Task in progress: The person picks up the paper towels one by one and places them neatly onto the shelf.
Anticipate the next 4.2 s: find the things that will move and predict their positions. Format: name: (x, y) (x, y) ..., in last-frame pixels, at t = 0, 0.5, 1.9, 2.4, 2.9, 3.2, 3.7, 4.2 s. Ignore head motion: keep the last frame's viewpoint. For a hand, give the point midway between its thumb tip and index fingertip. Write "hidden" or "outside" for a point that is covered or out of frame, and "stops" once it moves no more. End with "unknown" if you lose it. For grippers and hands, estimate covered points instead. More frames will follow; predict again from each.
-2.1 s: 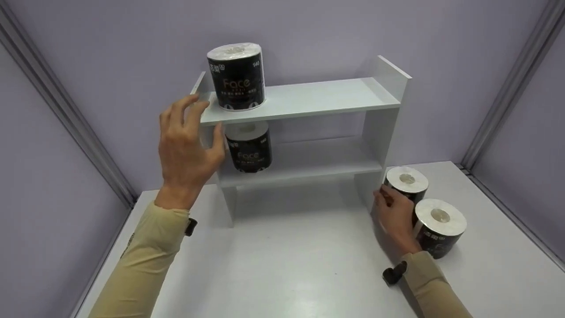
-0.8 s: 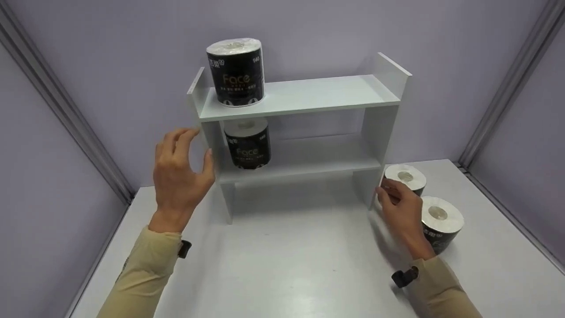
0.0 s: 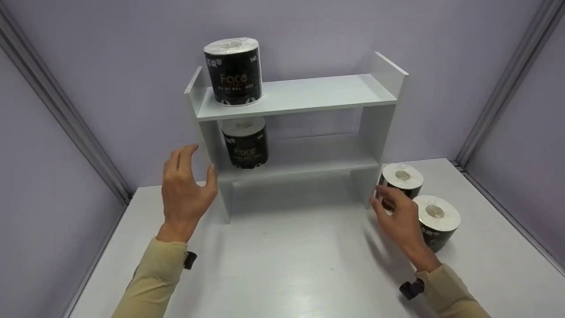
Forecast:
left hand: (207, 155) (212, 166) (221, 185) (223, 190) (225, 196) stops
right hand: (373, 193) (375, 198) (397, 200) (401, 202) (408, 204) (408, 206) (413, 211) (419, 215)

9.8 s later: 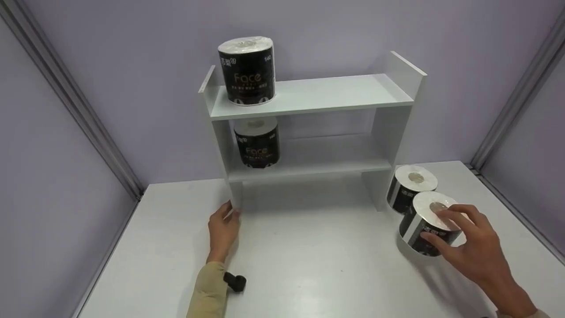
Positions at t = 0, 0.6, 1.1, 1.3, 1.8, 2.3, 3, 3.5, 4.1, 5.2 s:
paper roll in black wrapper: (429, 223) (426, 220) (422, 218) (421, 216) (420, 213) (416, 208) (412, 200) (406, 195) (404, 191) (394, 186)
right hand: (429, 224) (425, 221) (420, 218) (419, 216) (417, 213) (414, 210) (411, 202) (405, 196) (401, 191) (393, 185)

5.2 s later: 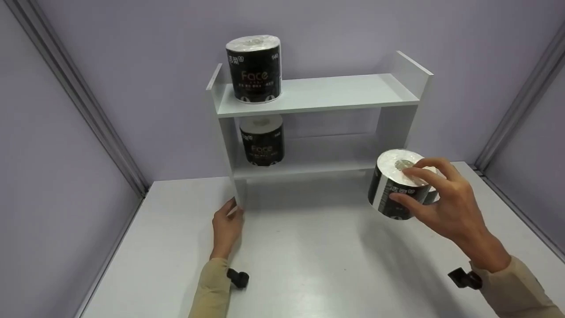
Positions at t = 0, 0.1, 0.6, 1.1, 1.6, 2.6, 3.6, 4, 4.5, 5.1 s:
paper roll in black wrapper: (399, 185) (398, 184) (394, 180) (389, 174) (386, 168) (384, 159) (379, 154) (377, 153) (375, 151) (371, 148)
right hand: (397, 184) (397, 184) (393, 181) (388, 176) (385, 168) (381, 156) (374, 150) (372, 150) (369, 147) (365, 143)

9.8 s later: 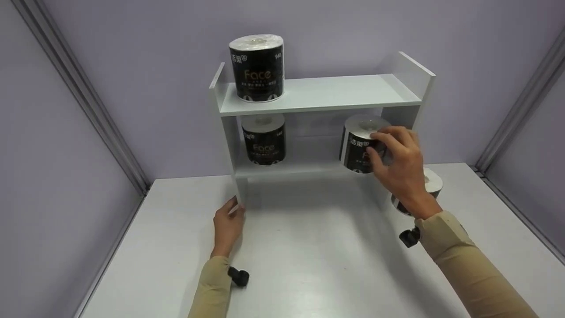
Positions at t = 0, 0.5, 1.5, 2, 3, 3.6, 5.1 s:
right hand: (369, 142) (367, 140) (365, 137) (364, 135) (363, 132) (362, 132) (376, 142)

